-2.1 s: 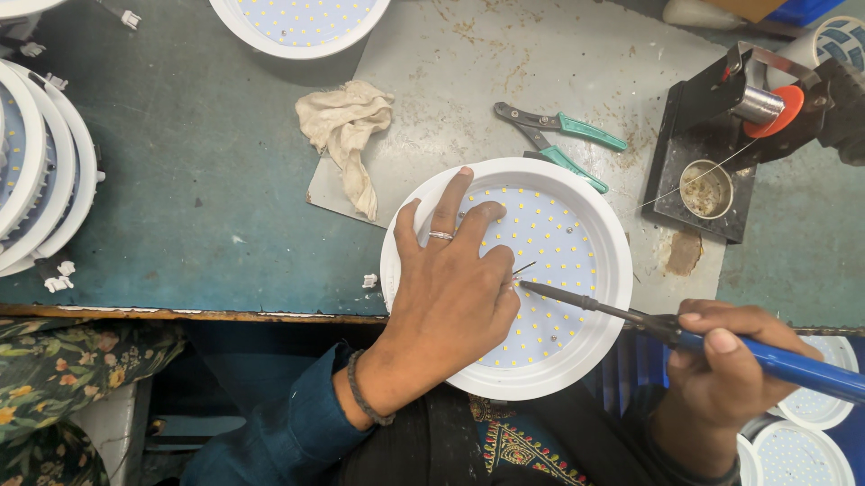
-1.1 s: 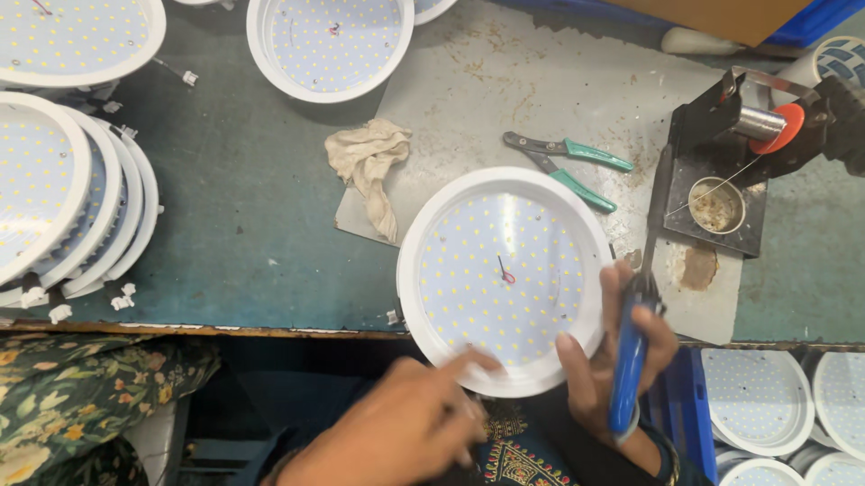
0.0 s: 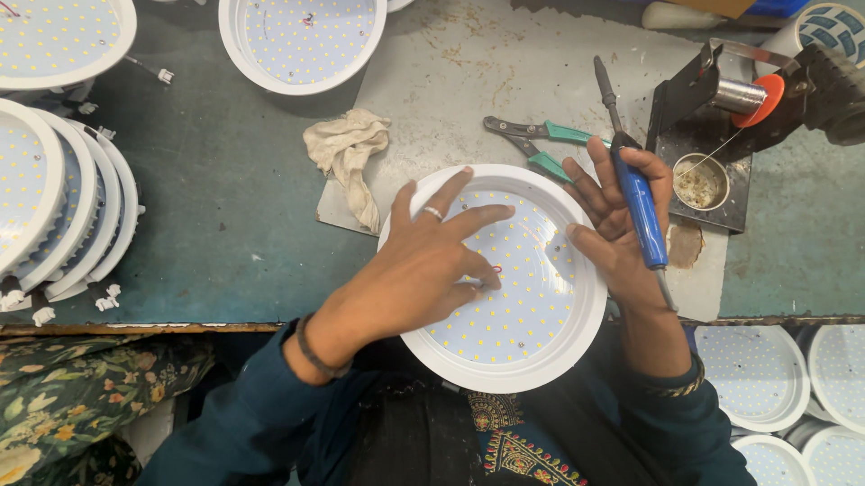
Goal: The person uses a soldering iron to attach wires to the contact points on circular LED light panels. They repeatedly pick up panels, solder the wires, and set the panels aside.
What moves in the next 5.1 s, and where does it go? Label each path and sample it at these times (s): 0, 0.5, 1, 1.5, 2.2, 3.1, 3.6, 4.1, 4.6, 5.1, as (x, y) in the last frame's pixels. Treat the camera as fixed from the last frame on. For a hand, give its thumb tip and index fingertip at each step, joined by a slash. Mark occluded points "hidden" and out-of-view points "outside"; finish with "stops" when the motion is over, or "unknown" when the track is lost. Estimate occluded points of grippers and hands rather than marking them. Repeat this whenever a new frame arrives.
blue-handled soldering iron: (631, 175) (628, 172) (634, 174) (702, 233) (688, 310) (690, 311) (692, 281) (671, 284) (591, 286) (608, 241)
round white LED panel: (493, 278) (493, 278) (494, 278) (497, 277) (499, 277) (496, 279) (500, 282) (481, 233) (426, 61) (516, 50)
round white LED panel: hidden hidden hidden hidden hidden hidden hidden (432, 296) (432, 296) (457, 267)
left hand: (476, 300)/(489, 293) (496, 283)/(479, 275) (477, 287)/(481, 277) (493, 279)/(483, 269) (488, 276)/(482, 267) (486, 281)/(480, 269) (439, 222)/(417, 202) (414, 143)/(426, 109) (384, 80)/(377, 71) (452, 254)/(459, 233)
right hand: (564, 225)/(623, 141) (567, 228)/(624, 148) (572, 230)/(628, 165) (690, 257)/(718, 219) (725, 316)/(688, 298) (709, 309)/(736, 302) (725, 350)/(710, 291) (690, 350)/(688, 282) (569, 328)/(596, 281) (559, 295)/(602, 242)

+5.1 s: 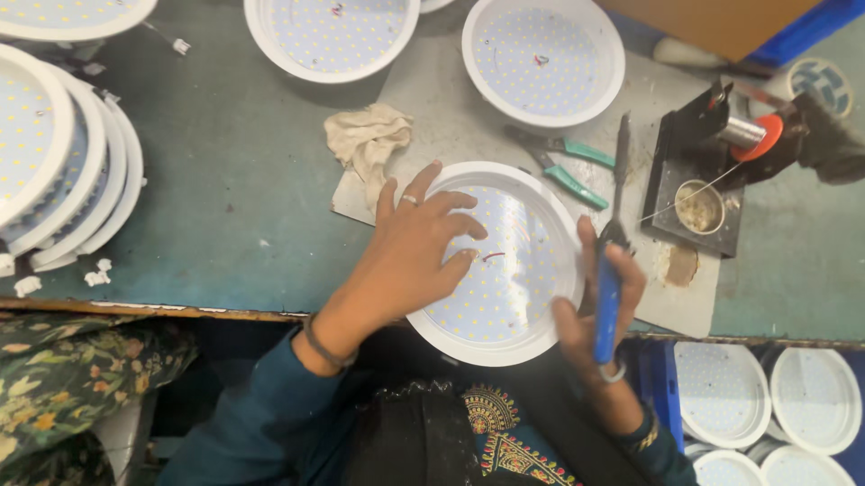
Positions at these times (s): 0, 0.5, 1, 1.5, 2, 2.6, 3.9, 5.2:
blue-handled soldering iron: (612, 252) (609, 254) (615, 242) (615, 235) (615, 233) (651, 251) (655, 300) (645, 302)
round white LED panel: (489, 263) (493, 249) (498, 250) (496, 247) (492, 247) (488, 252) (470, 259) (467, 261)
left hand: (465, 254)/(473, 235) (483, 264)/(481, 259) (481, 258)/(477, 256) (484, 274)/(489, 270) (486, 271)/(485, 268) (477, 271)/(475, 271) stops
right hand: (559, 301)/(609, 252) (553, 292)/(613, 240) (562, 289)/(617, 233) (563, 284)/(615, 224) (564, 284)/(615, 223) (635, 280)/(672, 239) (661, 289)/(656, 287) (642, 289)/(632, 288)

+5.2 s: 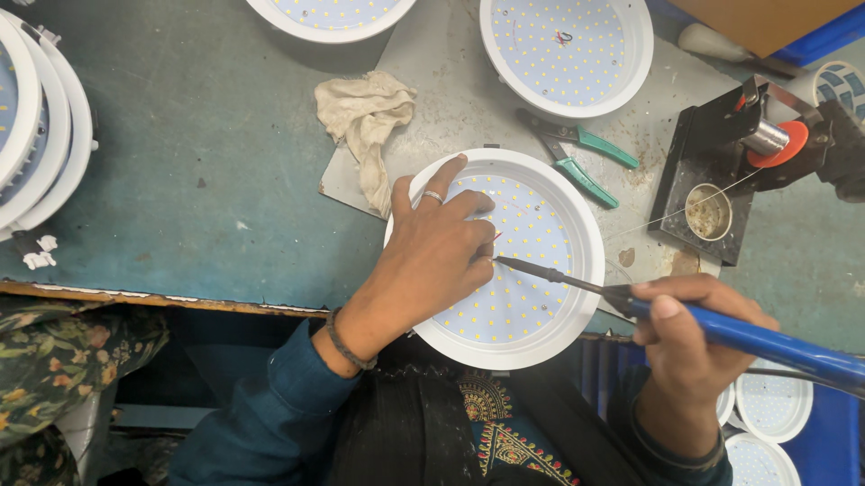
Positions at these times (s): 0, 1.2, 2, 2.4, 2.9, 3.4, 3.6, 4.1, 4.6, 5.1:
blue-handled soldering iron: (672, 311) (820, 366) (766, 393) (765, 381) (732, 347) (665, 312) (665, 312) (679, 314) (666, 312) (673, 310)
round white LED panel: (493, 259) (474, 261) (468, 255) (476, 259) (501, 263) stops
right hand: (672, 298)/(657, 293) (841, 358)/(812, 355) (781, 388)/(763, 378) (786, 378)/(767, 371) (763, 346)/(737, 338) (675, 307)/(657, 301) (673, 305)/(656, 300) (699, 307)/(674, 304) (673, 304)/(655, 301) (685, 301)/(663, 298)

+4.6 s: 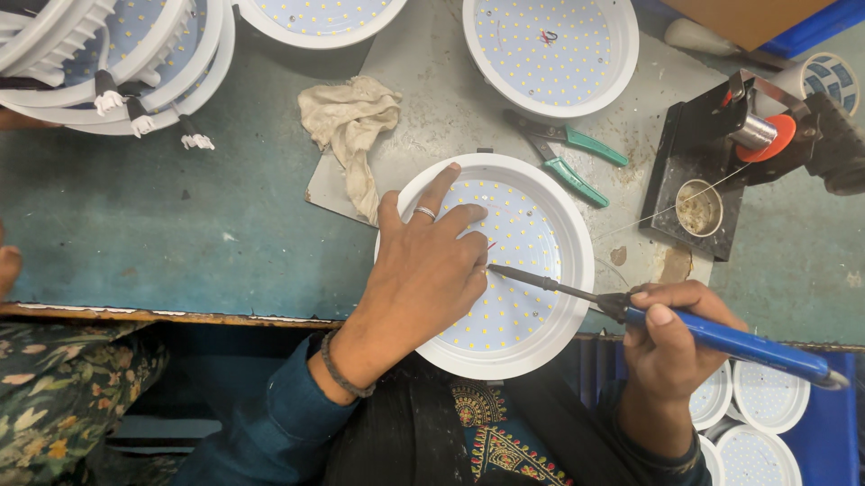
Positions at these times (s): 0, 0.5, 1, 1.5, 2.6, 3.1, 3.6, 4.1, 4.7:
blue-handled soldering iron: (655, 319) (663, 317) (661, 331) (747, 328) (740, 382) (727, 364) (722, 303) (589, 242) (582, 264)
round white LED panel: (485, 266) (486, 267) (483, 267) (485, 267) (472, 258) (468, 260) (467, 249) (461, 274) (469, 267)
left hand: (477, 264)/(475, 256) (477, 266)/(476, 255) (475, 265)/(473, 257) (479, 267)/(477, 255) (486, 264)/(478, 257) (440, 355)/(441, 312) (388, 253)/(386, 218) (490, 200)/(509, 171) (448, 275)/(474, 269)
right hand: (663, 311)/(645, 307) (675, 308)/(653, 303) (661, 323)/(646, 312) (770, 327)/(745, 324) (757, 375)/(744, 364) (751, 364)/(736, 354) (764, 331)/(733, 302) (553, 289)/(589, 243) (546, 309)/(579, 274)

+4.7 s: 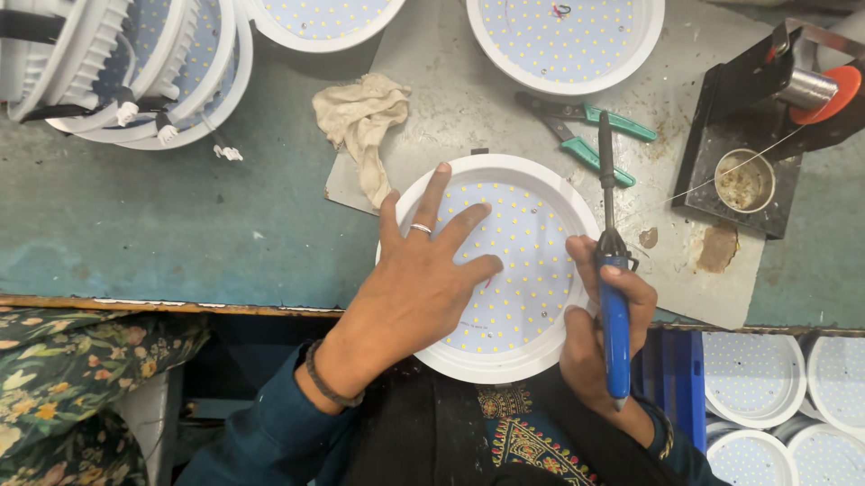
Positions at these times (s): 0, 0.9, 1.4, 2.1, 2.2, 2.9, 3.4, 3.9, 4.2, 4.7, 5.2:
blue-handled soldering iron: (612, 266) (618, 269) (617, 267) (644, 273) (677, 280) (684, 303) (666, 298) (674, 301) (671, 298) (769, 305) (816, 324)
round white LED panel: (491, 269) (494, 269) (496, 266) (488, 264) (488, 265) (480, 270) (469, 274) (466, 276) (467, 274) (483, 293) (576, 8)
left hand: (465, 278)/(492, 273) (488, 285)/(476, 284) (483, 286)/(482, 277) (481, 274)/(468, 272) (480, 274)/(468, 271) (479, 276)/(469, 268) (473, 277)/(468, 268) (474, 277)/(466, 268) (474, 277)/(467, 266) (439, 209)/(422, 194) outside
right hand: (576, 312)/(606, 277) (576, 313)/(612, 276) (574, 310)/(613, 274) (619, 309)/(660, 279) (663, 321)/(706, 278) (708, 302)/(707, 288) (671, 289)/(653, 283) (681, 290)/(663, 283) (682, 289)/(665, 281) (814, 323)/(777, 301) outside/(840, 318)

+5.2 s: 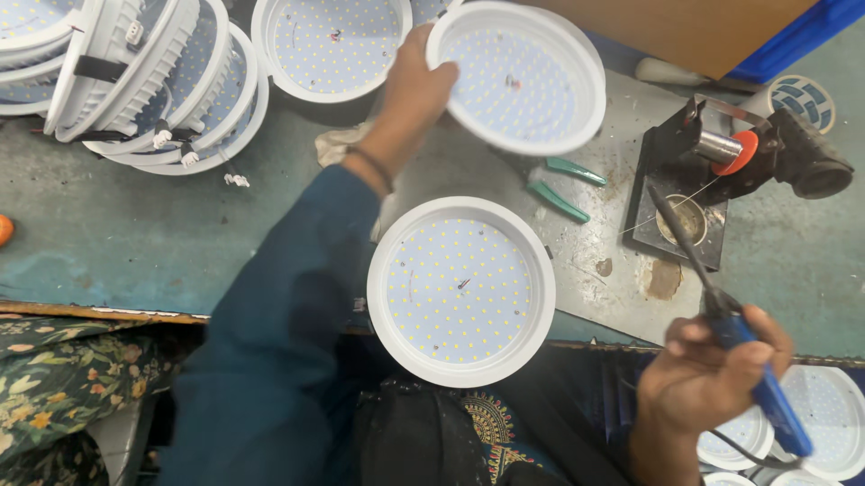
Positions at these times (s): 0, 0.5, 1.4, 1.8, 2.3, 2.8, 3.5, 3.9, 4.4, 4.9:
blue-handled soldering iron: (730, 327) (568, 286) (572, 263) (568, 235) (567, 235) (567, 232) (566, 231) (576, 236) (634, 319) (607, 323)
left hand: (455, 63)/(439, 21) (457, 190)/(450, 149) (455, 278)/(451, 278) (456, 279)/(451, 268) (466, 296)/(466, 292) (469, 293)/(464, 290) (464, 294)/(458, 287) (463, 296)/(456, 289) (459, 298)/(453, 295) (455, 298)/(452, 294)
right hand: (770, 355)/(750, 321) (548, 307)/(571, 271) (529, 311)/(562, 253) (539, 286)/(557, 230) (538, 285)/(554, 231) (537, 283)/(554, 230) (538, 282)/(554, 230) (540, 275)/(567, 229) (654, 327)/(669, 294) (602, 315)/(596, 306)

